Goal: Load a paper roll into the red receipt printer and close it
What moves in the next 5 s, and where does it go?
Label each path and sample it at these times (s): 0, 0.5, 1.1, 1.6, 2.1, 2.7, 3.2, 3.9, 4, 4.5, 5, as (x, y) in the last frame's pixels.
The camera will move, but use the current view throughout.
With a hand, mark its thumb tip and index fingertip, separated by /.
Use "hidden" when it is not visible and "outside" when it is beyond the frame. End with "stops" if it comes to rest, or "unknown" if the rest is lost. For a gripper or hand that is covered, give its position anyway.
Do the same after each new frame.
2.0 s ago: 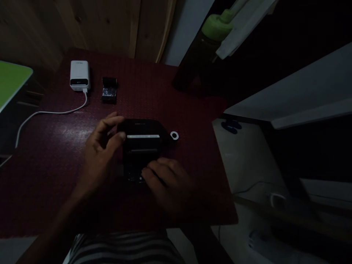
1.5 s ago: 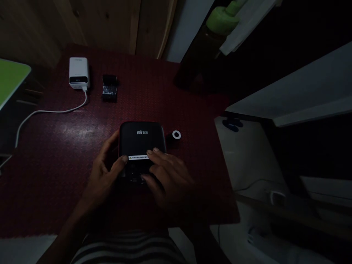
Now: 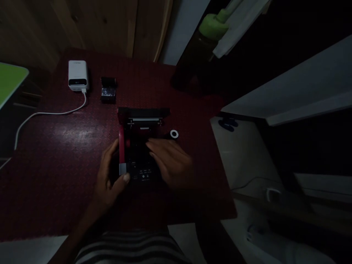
black paper roll with white end: (173, 136) (173, 136) (173, 136) (173, 136) (177, 136) (136, 145) hidden hidden hidden hidden hidden
black paper roll with white end: hidden (135, 144) (201, 160) (171, 163) stops
left hand: (127, 169)/(119, 140) (129, 171)/(119, 140) (126, 167)/(119, 138) (125, 166)/(118, 138) (126, 168)/(117, 139) (125, 169)/(117, 140) (125, 169)/(118, 140) (114, 106)/(120, 113) (121, 119)/(121, 125) (126, 151)/(120, 133) (122, 164)/(117, 141)
right hand: (153, 152)/(141, 146) (141, 146)/(131, 146) (192, 165)/(195, 153) (177, 172)/(177, 154) (176, 140)/(176, 132) (142, 146)/(135, 147) (138, 146)/(128, 147) (147, 164)/(138, 168) (149, 166)/(139, 169) (149, 170)/(139, 164) (165, 174)/(169, 157)

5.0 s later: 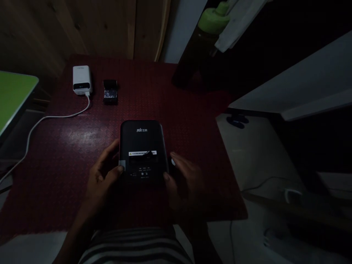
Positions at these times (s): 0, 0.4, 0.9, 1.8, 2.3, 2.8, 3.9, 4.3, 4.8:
black paper roll with white end: hidden hidden hidden (139, 145) (178, 132) (174, 134) stops
left hand: (123, 163)/(119, 141) (125, 160)/(122, 140) (123, 162)/(120, 140) (122, 164)/(119, 141) (122, 163)/(119, 140) (123, 163)/(120, 140) (122, 165)/(119, 142) (122, 165)/(120, 142) (116, 112)/(125, 116)
right hand: (166, 172)/(169, 154) (157, 177)/(173, 155) (153, 153)/(142, 147) (144, 149)/(136, 143) (174, 134)/(178, 129) (179, 162)/(177, 150) (142, 144)/(136, 147) (141, 156)/(132, 161) (152, 164)/(142, 169)

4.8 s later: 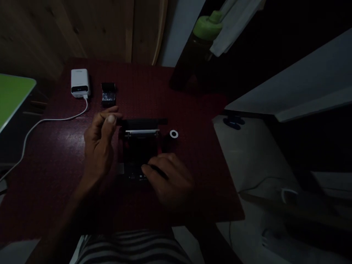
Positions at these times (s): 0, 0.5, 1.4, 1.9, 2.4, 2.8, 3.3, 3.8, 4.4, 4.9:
black paper roll with white end: (172, 136) (172, 136) (172, 136) (172, 136) (172, 136) (172, 136) (172, 136) (172, 136) (179, 135) (138, 146)
black paper roll with white end: hidden hidden hidden hidden hidden hidden (203, 156) (170, 164) (170, 163) hidden
left hand: (114, 114)/(123, 118) (127, 149)/(120, 133) (123, 161)/(119, 141) (121, 161)/(119, 141) (124, 166)/(118, 142) stops
right hand: (149, 166)/(140, 171) (142, 168)/(143, 168) (152, 178)/(165, 158) (154, 177)/(162, 158) (150, 151)/(140, 148) (138, 145)/(131, 147) (192, 161)/(194, 148) (171, 171)/(173, 153) (176, 140)/(178, 132) (146, 147)/(135, 147)

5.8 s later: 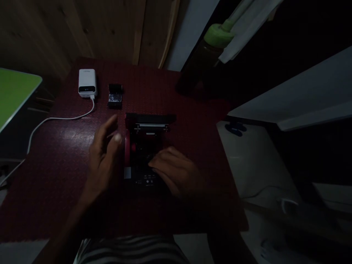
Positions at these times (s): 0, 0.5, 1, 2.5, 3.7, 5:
black paper roll with white end: hidden hidden hidden hidden (182, 150) (179, 141)
black paper roll with white end: (177, 170) (177, 170) (177, 170) (177, 170) (177, 170) (198, 174)
left hand: (119, 133)/(119, 119) (133, 154)/(124, 135) (135, 155)/(127, 138) (137, 177)/(125, 146) stops
right hand: (155, 166)/(146, 170) (160, 175)/(149, 171) (159, 176)/(148, 166) (151, 153)/(139, 150) (176, 154)/(177, 143) (191, 175)/(183, 163)

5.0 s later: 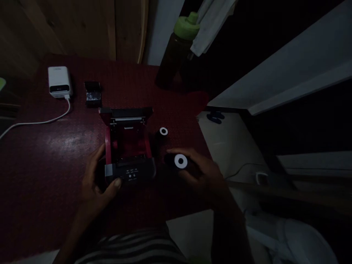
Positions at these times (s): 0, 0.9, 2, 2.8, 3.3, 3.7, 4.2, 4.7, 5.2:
black paper roll with white end: (178, 161) hidden hidden hidden hidden hidden hidden hidden (131, 150)
left hand: (120, 174)/(105, 144) (121, 175)/(105, 145) (111, 148)/(102, 133) (109, 163)/(104, 146) (110, 161)/(106, 146) (112, 160)/(107, 144) (110, 166)/(105, 145) (124, 176)/(105, 146) (124, 175)/(105, 145)
right hand: (172, 163)/(163, 153) (131, 146)/(124, 150) (130, 175)/(127, 171) (148, 176)/(158, 152) (140, 182)/(152, 157) (142, 180)/(152, 157) (152, 175)/(155, 152) (127, 144)/(120, 148) (137, 152)/(130, 148)

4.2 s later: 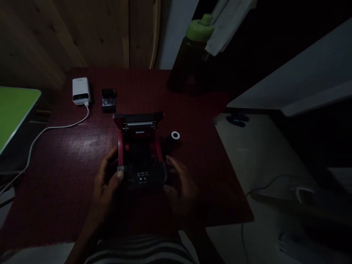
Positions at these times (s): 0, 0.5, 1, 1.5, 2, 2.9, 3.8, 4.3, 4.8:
black paper roll with white end: (173, 137) (173, 137) (173, 137) (173, 137) (173, 137) (135, 149) hidden hidden hidden
black paper roll with white end: hidden hidden (141, 153) (172, 169) stops
left hand: (121, 167)/(118, 147) (135, 178)/(118, 148) (135, 177)/(118, 147) (134, 176)/(117, 147) (134, 177)/(117, 147) (134, 179)/(118, 148) (122, 172)/(112, 145) (120, 134)/(118, 137) (126, 153)/(120, 138)
right hand: (163, 179)/(166, 156) (139, 147)/(132, 151) (148, 155)/(141, 151) (170, 175)/(168, 164) (188, 155)/(186, 145) (141, 150)/(135, 151) (147, 162)/(128, 164) (150, 171)/(140, 171) (151, 171)/(143, 165)

